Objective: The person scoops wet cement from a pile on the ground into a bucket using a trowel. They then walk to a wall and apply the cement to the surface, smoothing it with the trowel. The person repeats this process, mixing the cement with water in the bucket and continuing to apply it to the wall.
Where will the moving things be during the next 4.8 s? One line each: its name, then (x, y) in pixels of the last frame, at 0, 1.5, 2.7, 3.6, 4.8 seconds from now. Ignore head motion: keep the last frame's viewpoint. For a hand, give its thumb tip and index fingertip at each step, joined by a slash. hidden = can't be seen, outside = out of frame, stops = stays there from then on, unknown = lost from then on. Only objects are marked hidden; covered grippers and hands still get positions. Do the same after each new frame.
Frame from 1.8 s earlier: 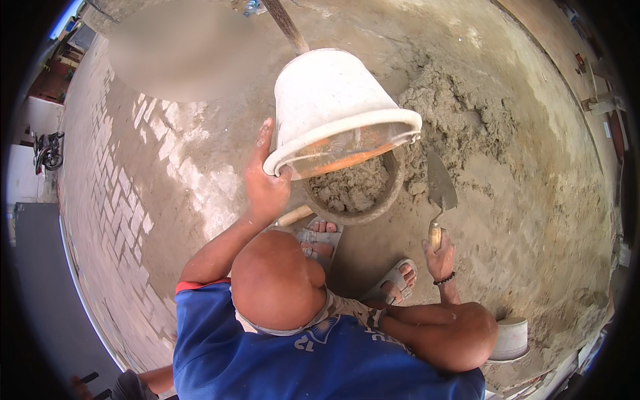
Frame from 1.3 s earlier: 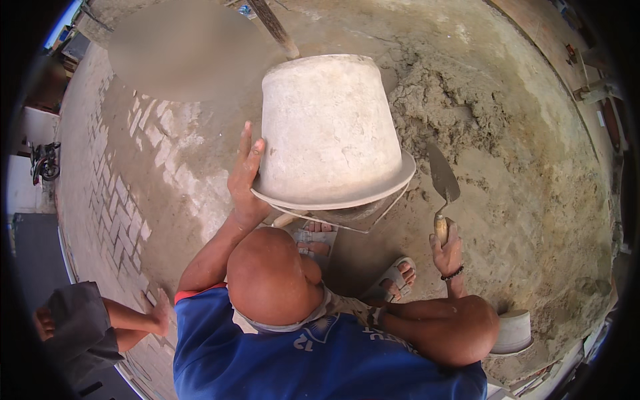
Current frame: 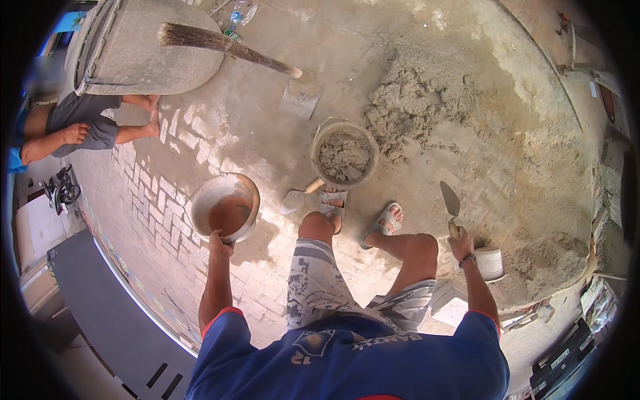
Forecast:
white bucket with orange interior: (225, 208) (38, 133) (169, 42) (190, 47) (90, 35)
pointed trowel with wooden handle: (451, 206) (343, 235) (168, 256) (157, 254) (180, 229)
left hand: (220, 227)/(222, 225) (36, 165)/(40, 156) (169, 43)/(166, 35) (194, 49)/(189, 47) (70, 58)/(78, 49)
right hand: (450, 238)/(457, 226) (326, 249)/(332, 247) (151, 269)/(153, 276) (135, 265)/(139, 273) (164, 237)/(166, 240)

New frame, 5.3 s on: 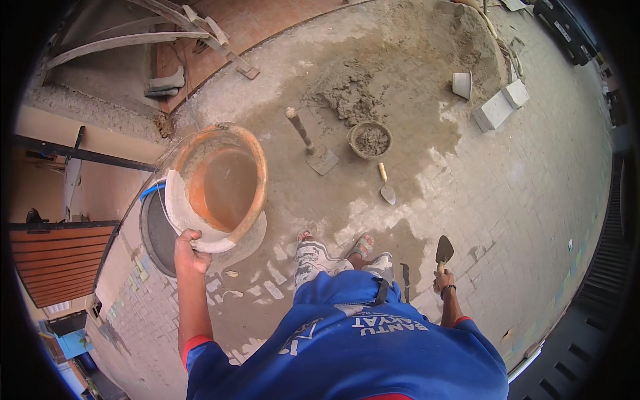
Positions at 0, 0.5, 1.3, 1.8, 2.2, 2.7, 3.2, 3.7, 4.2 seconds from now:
white bucket with orange interior: (218, 188) (379, 173) (390, 160) (385, 167) (379, 163) (379, 159) (366, 171) (340, 201) (342, 206)
pointed trowel with wooden handle: (443, 255) (485, 257) (511, 198) (519, 155) (509, 163) (506, 161) (461, 140) (383, 141) (374, 131)
left hand: (201, 232)/(201, 216) (360, 202)/(354, 195) (396, 185)/(387, 189) (392, 187)/(378, 193) (384, 179)/(372, 184) (382, 171)/(369, 177) (376, 188)/(371, 191) (352, 217)/(350, 217) (364, 215)/(364, 211)
right hand: (436, 273)/(438, 273) (478, 274)/(479, 276) (517, 215)/(517, 218) (527, 173)/(528, 175) (518, 176)/(521, 181) (517, 177)/(518, 180) (480, 151)/(477, 146) (395, 140)/(393, 139) (392, 124)/(388, 121)

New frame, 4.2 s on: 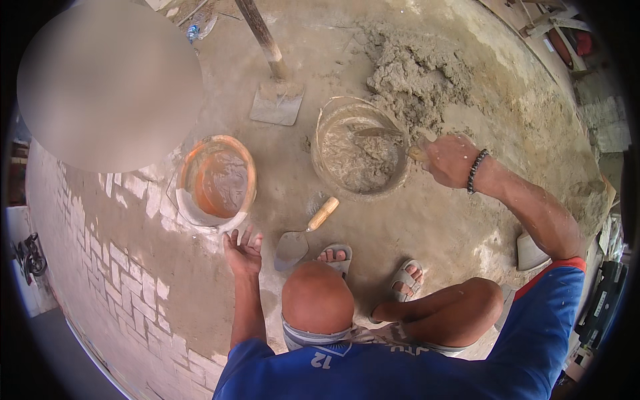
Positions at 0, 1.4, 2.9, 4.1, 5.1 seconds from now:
pointed trowel with wooden handle: (384, 135) (373, 152) (378, 121) (384, 160) outside
cement-coated bucket with wire handle: (360, 152) (357, 152) (361, 152) (369, 148) (339, 190)
left hand: (226, 231)/(239, 225) (324, 128)/(321, 117) (333, 118)/(335, 108) (358, 98)/(356, 94) (310, 141)/(301, 157)
right hand: (427, 163)/(425, 152) (409, 170)/(409, 168) (407, 140)/(411, 134) (409, 180)/(411, 180) outside

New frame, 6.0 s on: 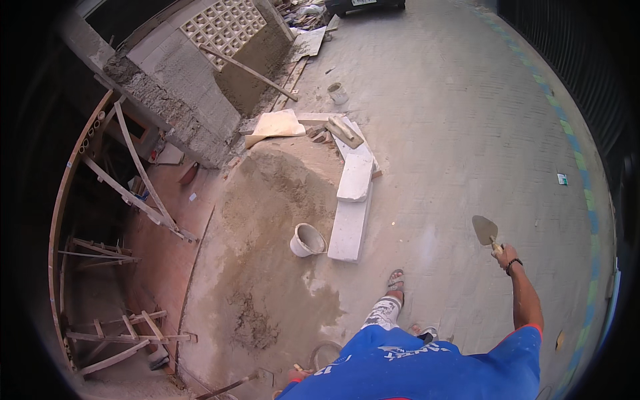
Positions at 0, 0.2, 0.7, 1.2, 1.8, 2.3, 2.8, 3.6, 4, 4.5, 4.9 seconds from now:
pointed trowel with wooden handle: (487, 233) (481, 197) (521, 197) (472, 82) (441, 60) (401, 30) (378, 27) (337, 27) (326, 36) (297, 67) (284, 83)
cement-coated bucket with wire handle: (327, 356) (335, 317) (337, 222) (363, 176) (359, 134) (360, 106) (350, 84) (315, 64) (311, 69) (314, 79) (315, 79)
left hand: (307, 367)/(306, 367) (326, 328)/(323, 328) (317, 231)/(318, 230) (343, 181)/(347, 184) (352, 139)/(351, 141) (351, 111)/(352, 112) (346, 88)/(346, 86) (310, 68)/(311, 65) (311, 71)/(312, 69) (317, 79)/(317, 77) (320, 74)/(320, 75)
right hand: (494, 254)/(501, 252) (494, 218)/(501, 215) (523, 209)/(526, 212) (482, 90)/(485, 91) (447, 60)/(450, 61) (407, 30)/(409, 30) (383, 25)/(385, 24) (342, 22)/(343, 22) (330, 29)/(330, 29) (299, 61)/(298, 62) (283, 77)/(281, 79)

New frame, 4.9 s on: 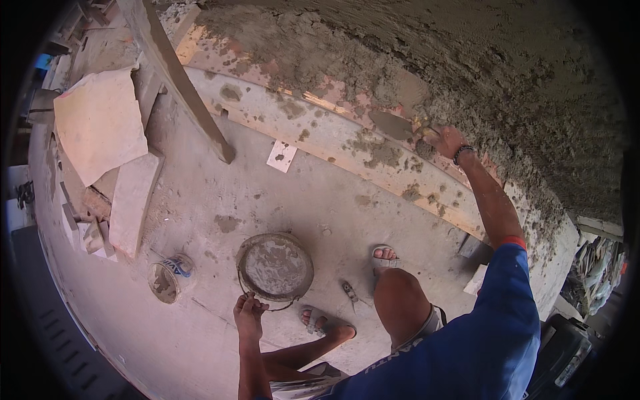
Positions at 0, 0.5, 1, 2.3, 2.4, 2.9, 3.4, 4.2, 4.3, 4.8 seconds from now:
pointed trowel with wooden handle: (398, 128) (398, 85) (383, 76) (289, 260) (284, 263) (335, 164) (393, 91) (400, 70) (400, 70) (297, 243)
left hand: (251, 296)/(254, 295) (256, 290)/(256, 284) (251, 293)/(250, 284) (244, 293)/(237, 285) (244, 292)/(238, 284) (245, 300)/(239, 290) stops
right hand: (427, 137)/(432, 125) (416, 98)/(424, 90) (396, 78)/(408, 80) (307, 250)/(307, 240) (300, 251)/(308, 246) (372, 177)/(374, 158) (412, 107)/(428, 104) (419, 90)/(430, 85) (422, 92)/(432, 87) (327, 226)/(320, 213)

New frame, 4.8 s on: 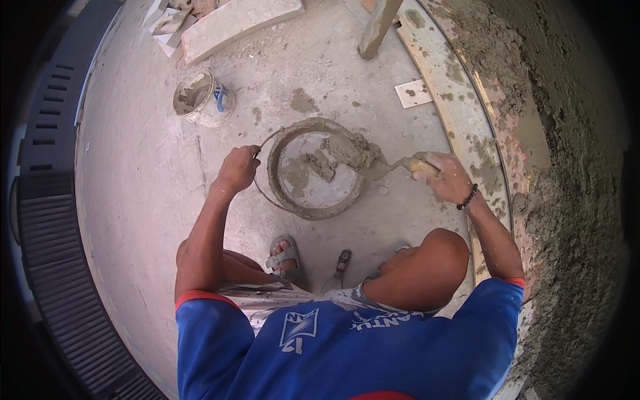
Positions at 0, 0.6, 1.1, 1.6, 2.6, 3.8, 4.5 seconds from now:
pointed trowel with wooden handle: (372, 163) (484, 132) (520, 108) (518, 90) (348, 163) (525, 115) (530, 87)
right hand: (417, 173)/(418, 158) (506, 169)/(511, 160) (531, 129)/(538, 135) (524, 102)/(527, 106) (386, 170)/(386, 156) (536, 136)/(541, 136) (535, 113)/(543, 117)

